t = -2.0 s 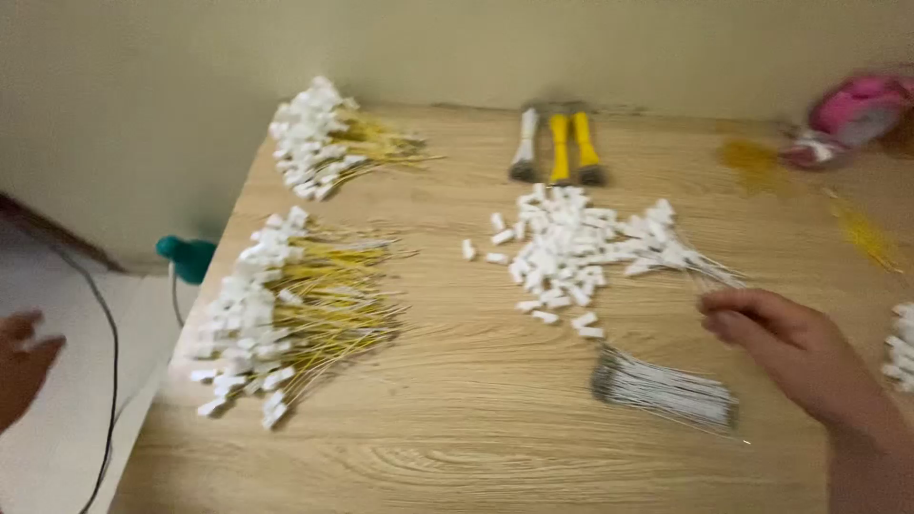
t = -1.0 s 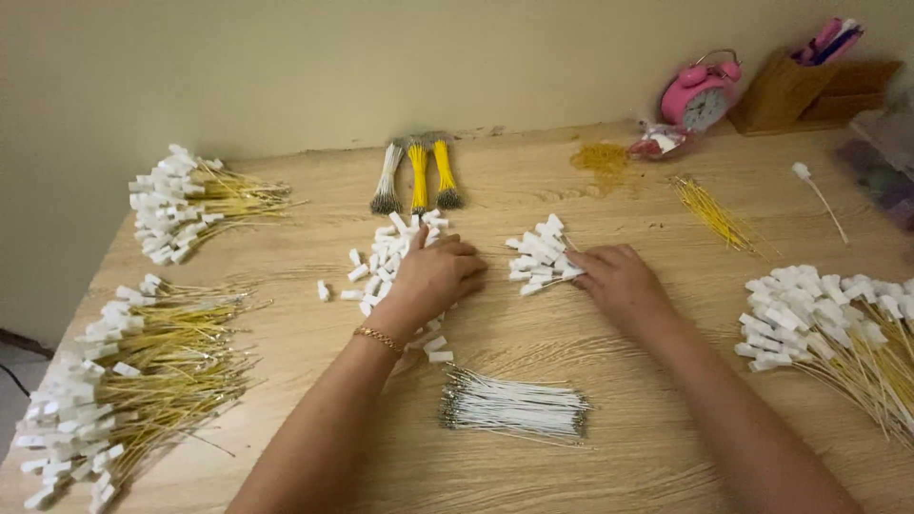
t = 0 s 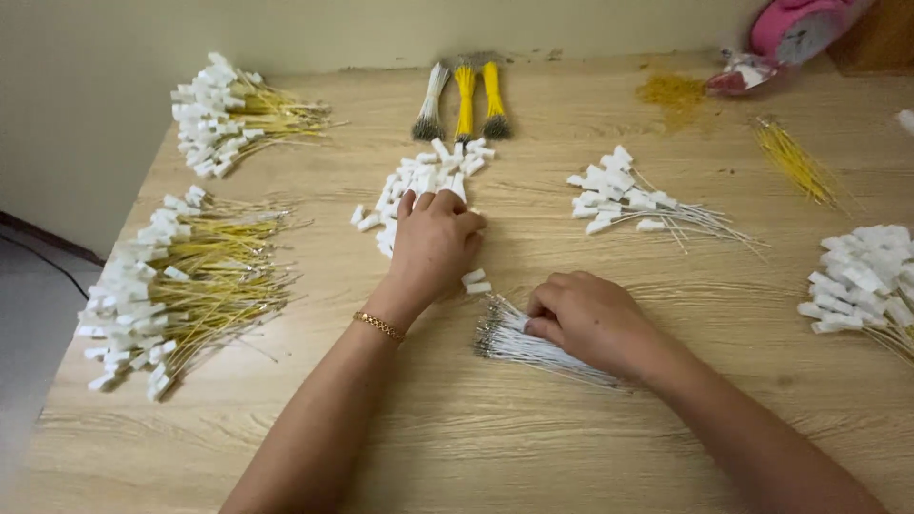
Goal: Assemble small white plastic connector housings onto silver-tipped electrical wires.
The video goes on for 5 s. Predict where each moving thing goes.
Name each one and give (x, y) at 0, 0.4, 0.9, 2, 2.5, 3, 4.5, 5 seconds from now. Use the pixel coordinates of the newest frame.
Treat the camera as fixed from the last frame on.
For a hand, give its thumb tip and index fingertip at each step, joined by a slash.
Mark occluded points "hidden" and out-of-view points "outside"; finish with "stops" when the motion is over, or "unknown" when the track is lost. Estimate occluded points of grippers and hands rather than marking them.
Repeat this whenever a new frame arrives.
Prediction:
few silver-tipped white wires: (550, 326) (550, 257) (562, 208) (567, 226) (570, 225) (565, 231) (558, 225) (568, 222)
white connector housing: hidden (489, 206) (501, 207) (524, 238) (509, 209) (522, 222) hidden hidden
left hand: (476, 235)/(479, 227) (491, 212)/(493, 184) (499, 214)/(507, 192) (516, 223)/(528, 219) (495, 208)/(500, 188) (512, 222)/(509, 206) (483, 288)/(481, 275) (513, 229)/(519, 214)
right hand: (530, 330)/(542, 320) (560, 274)/(556, 274) (550, 226)/(552, 227) (549, 240)/(540, 236) (551, 237)/(556, 237) (550, 239)/(550, 243) (561, 227)/(556, 228) (544, 237)/(537, 230)

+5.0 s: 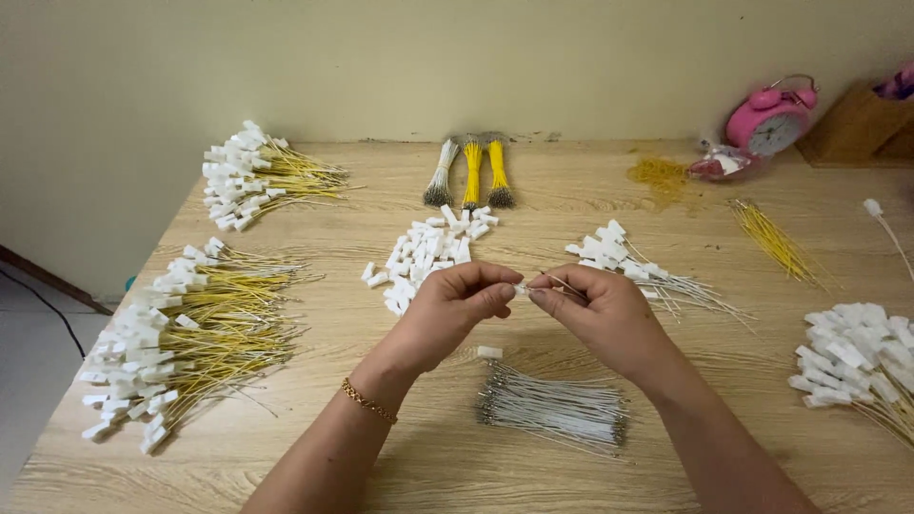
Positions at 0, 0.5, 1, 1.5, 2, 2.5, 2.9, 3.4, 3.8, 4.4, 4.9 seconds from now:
few silver-tipped white wires: (563, 287) (567, 282) (560, 287) (551, 291) (593, 291) (547, 293) (542, 287) (554, 284) (548, 288) stops
white connector housing: (518, 288) (515, 283) (518, 288) (520, 293) (568, 295) hidden hidden hidden hidden hidden hidden
white connector housing: (490, 351) (490, 351) (490, 351) (490, 351) (490, 351) (510, 292) (514, 286) (512, 281) (514, 282) (519, 286) (520, 289)
left hand: (513, 291)/(519, 277) (505, 282)/(512, 273) (505, 284)/(512, 274) (510, 285)/(517, 279) (483, 360)/(495, 333) (495, 296)/(508, 282) (493, 272)/(512, 275) (489, 264)/(505, 269) (491, 265)/(509, 271) (496, 270)/(511, 275) (496, 272)/(511, 276)
right hand: (541, 300)/(535, 293) (552, 291)/(542, 294) (545, 296)/(538, 297) (541, 306)/(539, 310) (598, 301)/(599, 306) (554, 298)/(541, 291) (548, 297)/(533, 286) (558, 292)/(548, 287) (552, 293)/(545, 299) stops

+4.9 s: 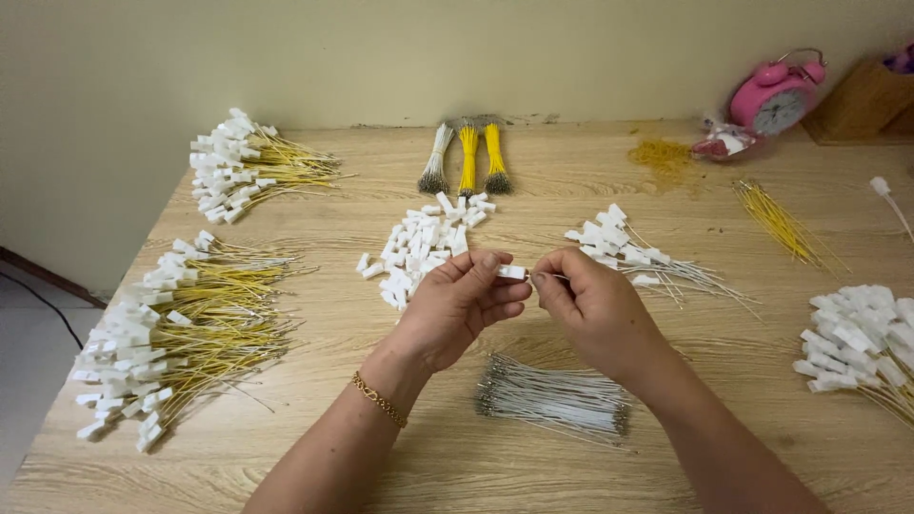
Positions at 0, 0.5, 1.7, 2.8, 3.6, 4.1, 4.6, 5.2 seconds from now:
small bunch of silver-tipped white wires: hidden hidden (542, 329) (553, 236) (571, 245) (561, 253) (552, 256) (604, 238)
white connector housing: (511, 271) (518, 277) (580, 298) stops
white connector housing: hidden hidden (382, 253) (516, 253) (505, 248) (517, 255) (518, 256) (591, 328)
left hand: (488, 254)/(504, 258) (498, 260)/(507, 265) (379, 243)/(374, 227) (513, 242)/(519, 249) (492, 226)/(511, 238) (502, 236)/(514, 248) (505, 236)/(512, 250) (373, 265)/(370, 251)
right hand: (542, 281)/(536, 285) (540, 289)/(539, 294) (545, 339)/(548, 338) (549, 251)/(545, 260) (551, 261)/(548, 265) (542, 265)/(547, 267) (540, 268)/(546, 274) (609, 261)/(615, 272)

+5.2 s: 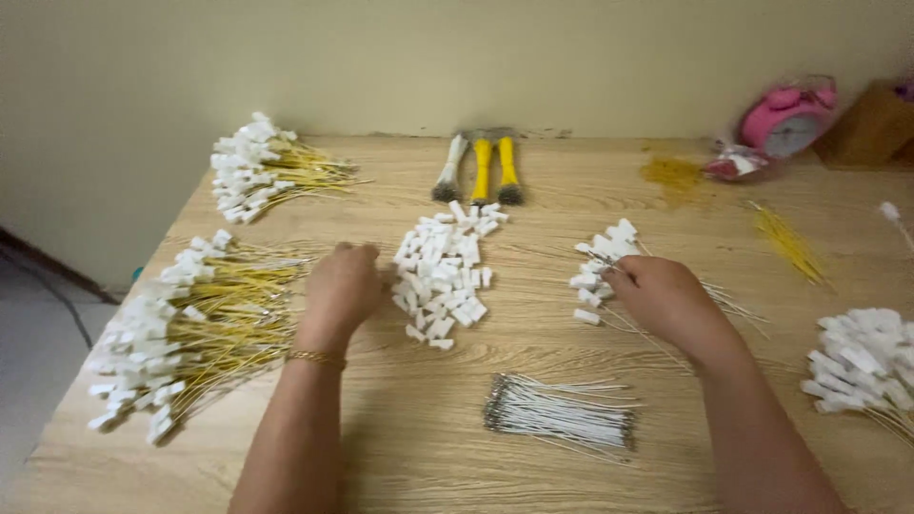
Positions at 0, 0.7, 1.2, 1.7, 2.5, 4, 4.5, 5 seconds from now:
small bunch of silver-tipped white wires: (611, 263) (637, 241) (646, 250) (620, 256) (643, 255) (913, 158) (850, 183) (715, 221)
white connector housing: (603, 349) (695, 447) (695, 447) (695, 447) (695, 447) (695, 447) hidden hidden
white connector housing: hidden hidden (587, 260) (576, 259) (567, 247) (600, 272) hidden hidden
left hand: (382, 277)/(379, 263) (527, 256)/(539, 236) (571, 250)/(577, 235) (574, 243)/(575, 246) (545, 229)/(556, 224) (611, 277)/(598, 265) (690, 420)/(678, 424) (620, 318)/(613, 269)
right hand: (616, 285)/(620, 296) (642, 262)/(635, 260) (621, 251)/(615, 241) (599, 278)/(601, 267) (610, 261)/(605, 253) (870, 162)/(868, 151) (821, 182)/(820, 182) (705, 198)/(680, 224)

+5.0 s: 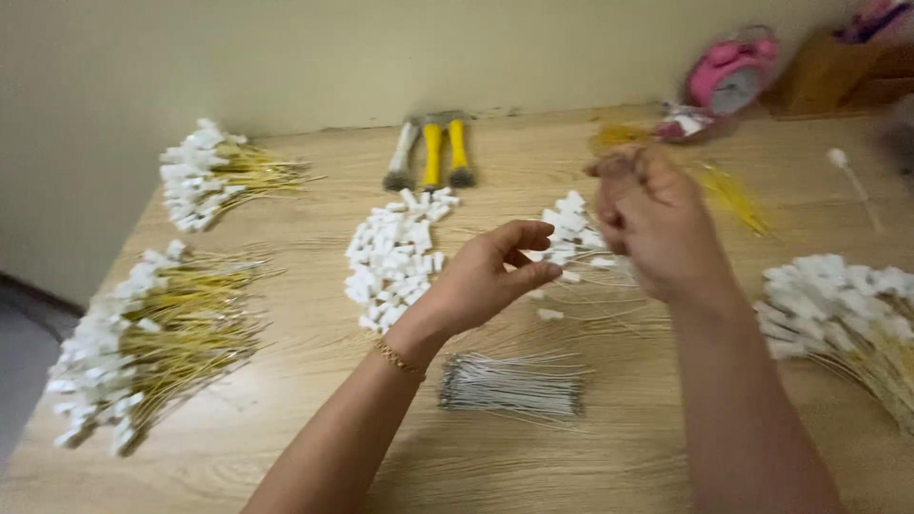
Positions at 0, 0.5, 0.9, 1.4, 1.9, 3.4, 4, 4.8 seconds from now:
small bunch of silver-tipped white wires: (626, 168) (689, 125) (682, 167) (573, 205) (596, 178) (557, 226) (556, 223) (562, 220)
left hand: (556, 276)/(550, 231) (550, 283)/(555, 260) (552, 296)/(557, 292) (531, 264)/(540, 261) (422, 242)/(422, 234) (492, 220)/(493, 205) (499, 225)/(496, 214) (421, 210)/(420, 206)
right hand: (612, 147)/(596, 176) (673, 115)/(645, 127) (757, 80)/(710, 110) (530, 199)/(534, 200) (583, 161)/(571, 185) (535, 231)/(538, 222) (534, 240)/(532, 231) (579, 239)/(572, 246)

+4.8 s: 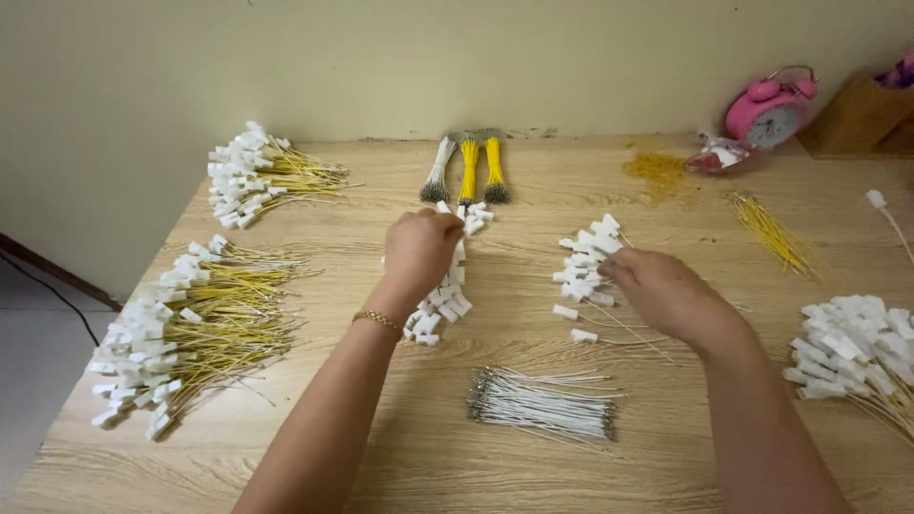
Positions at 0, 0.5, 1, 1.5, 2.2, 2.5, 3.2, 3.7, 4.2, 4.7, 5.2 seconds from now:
small bunch of silver-tipped white wires: (606, 257) (622, 236) (604, 246) (601, 249) (617, 262) (612, 260) (598, 264) (658, 252) (832, 184) (576, 262) hidden
white connector housing: hidden hidden (495, 238) (544, 261) (544, 257) (546, 258) (550, 264) (567, 263) (577, 277) hidden hidden
left hand: (461, 234)/(460, 229) (476, 238)/(471, 235) (503, 247)/(504, 235) (546, 267)/(552, 262) (544, 266)/(546, 244) (547, 264)/(549, 245) (554, 271)/(554, 249) (572, 270)/(571, 252) (590, 299)/(591, 269) (465, 177)/(492, 157) (572, 233)/(596, 231)
right hand: (622, 278)/(613, 284) (604, 245)/(601, 250) (595, 268)/(583, 259) (586, 255)/(575, 259) (596, 275)/(586, 271) (593, 270)/(583, 269) (582, 276)/(579, 278) (647, 235)/(627, 248) (787, 181)/(780, 184) (592, 281)/(565, 239) (571, 299)/(555, 303)

